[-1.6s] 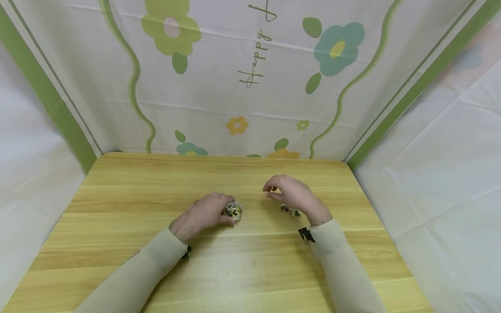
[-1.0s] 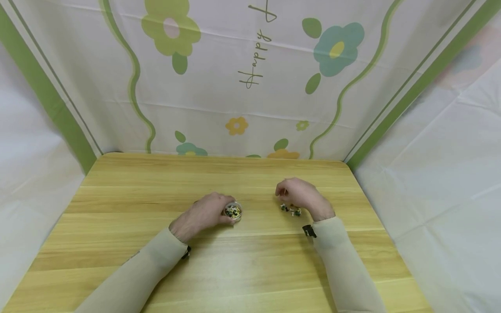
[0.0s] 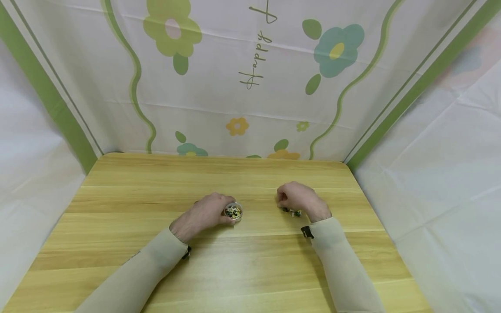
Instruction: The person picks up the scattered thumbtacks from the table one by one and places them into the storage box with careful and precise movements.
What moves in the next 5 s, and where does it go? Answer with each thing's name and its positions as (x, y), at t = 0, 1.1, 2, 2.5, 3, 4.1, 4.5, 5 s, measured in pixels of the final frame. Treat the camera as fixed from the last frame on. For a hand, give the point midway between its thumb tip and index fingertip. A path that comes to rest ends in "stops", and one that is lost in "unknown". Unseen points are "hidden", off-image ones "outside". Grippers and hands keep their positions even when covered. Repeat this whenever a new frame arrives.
small round clear storage box: (233, 212) (233, 212) (233, 212) (233, 212) (233, 212) (240, 209) stops
dark thumbtack: (278, 204) (247, 202) hidden hidden hidden hidden hidden hidden
dark thumbtack: (286, 210) (286, 210) (286, 210) (286, 210) (283, 209) (256, 198) (245, 205) hidden
right hand: (279, 207) (248, 205) (250, 203) (273, 201) (284, 210) (258, 201) (247, 209) (263, 202)

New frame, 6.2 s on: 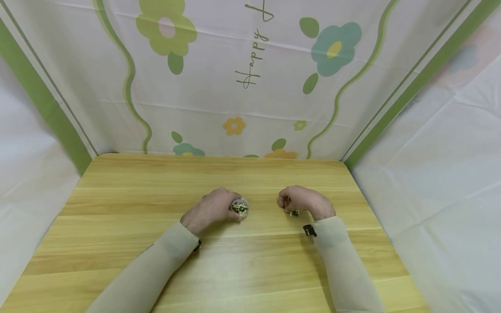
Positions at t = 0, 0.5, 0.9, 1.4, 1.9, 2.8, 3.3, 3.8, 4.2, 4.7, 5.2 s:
dark thumbtack: (283, 207) (275, 203) (265, 198) (250, 198) (243, 203) hidden hidden hidden hidden hidden hidden
red thumbtack: hidden hidden hidden hidden (291, 205) hidden hidden (288, 203) (281, 200) (265, 198) (250, 202)
right hand: (285, 211) (277, 205) (266, 200) (251, 201) (243, 207) (276, 199) (286, 204) (291, 208) (284, 202) (266, 200) (251, 204)

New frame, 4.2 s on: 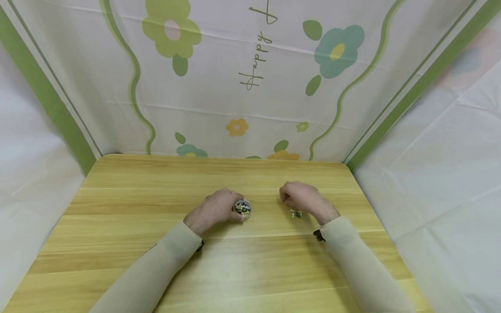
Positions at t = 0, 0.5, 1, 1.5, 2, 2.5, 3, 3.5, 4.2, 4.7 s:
red thumbtack: (283, 201) (268, 198) (253, 202) (247, 206) hidden hidden hidden hidden hidden hidden
red thumbtack: (296, 204) (296, 204) (296, 204) (296, 204) hidden hidden hidden (291, 204) (272, 200) (255, 202)
red thumbtack: (299, 208) (299, 208) (299, 208) (299, 208) hidden hidden hidden hidden hidden (306, 194)
right hand: (286, 203) (268, 201) (254, 205) (248, 211) (266, 201) (284, 202) (293, 204) (294, 206) (273, 202) (255, 206)

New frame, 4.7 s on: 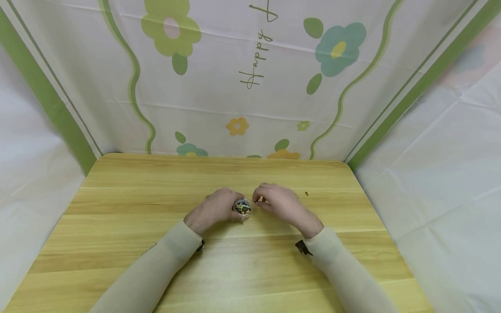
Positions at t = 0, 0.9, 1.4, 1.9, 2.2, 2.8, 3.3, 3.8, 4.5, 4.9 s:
red thumbtack: (307, 194) (311, 193) (311, 193) (309, 193) (309, 193) (307, 194) (302, 193) (286, 190) (263, 196) (250, 203)
right hand: (255, 205) (248, 209) (266, 196) (289, 190) (299, 190) (310, 196) (304, 196) (288, 192) (264, 199) (251, 206)

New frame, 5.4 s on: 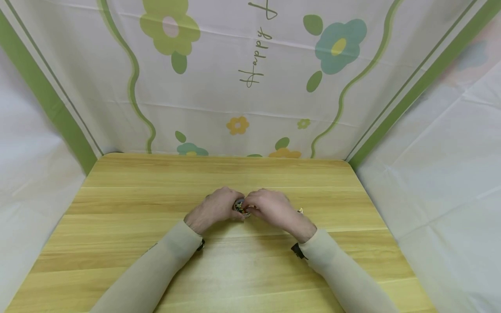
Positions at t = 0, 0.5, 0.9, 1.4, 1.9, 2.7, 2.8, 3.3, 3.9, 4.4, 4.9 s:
white thumbtack: (295, 213) (295, 213) (295, 213) (295, 213) (293, 212) (281, 207) (276, 206) (252, 206) hidden hidden hidden
right hand: (245, 212) (256, 206) (274, 206) (292, 215) (294, 216) (284, 210) (278, 209) (253, 209) (255, 203) (280, 186) (302, 183)

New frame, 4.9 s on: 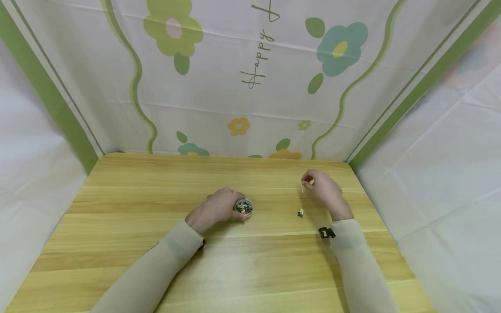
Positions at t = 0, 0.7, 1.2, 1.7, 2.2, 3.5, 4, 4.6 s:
white thumbtack: (303, 190) (298, 191) (294, 189) (278, 190) (262, 194) hidden hidden hidden
right hand: (303, 184) (300, 191) (294, 191) (278, 192) (263, 197) (272, 202) (292, 208) (302, 216)

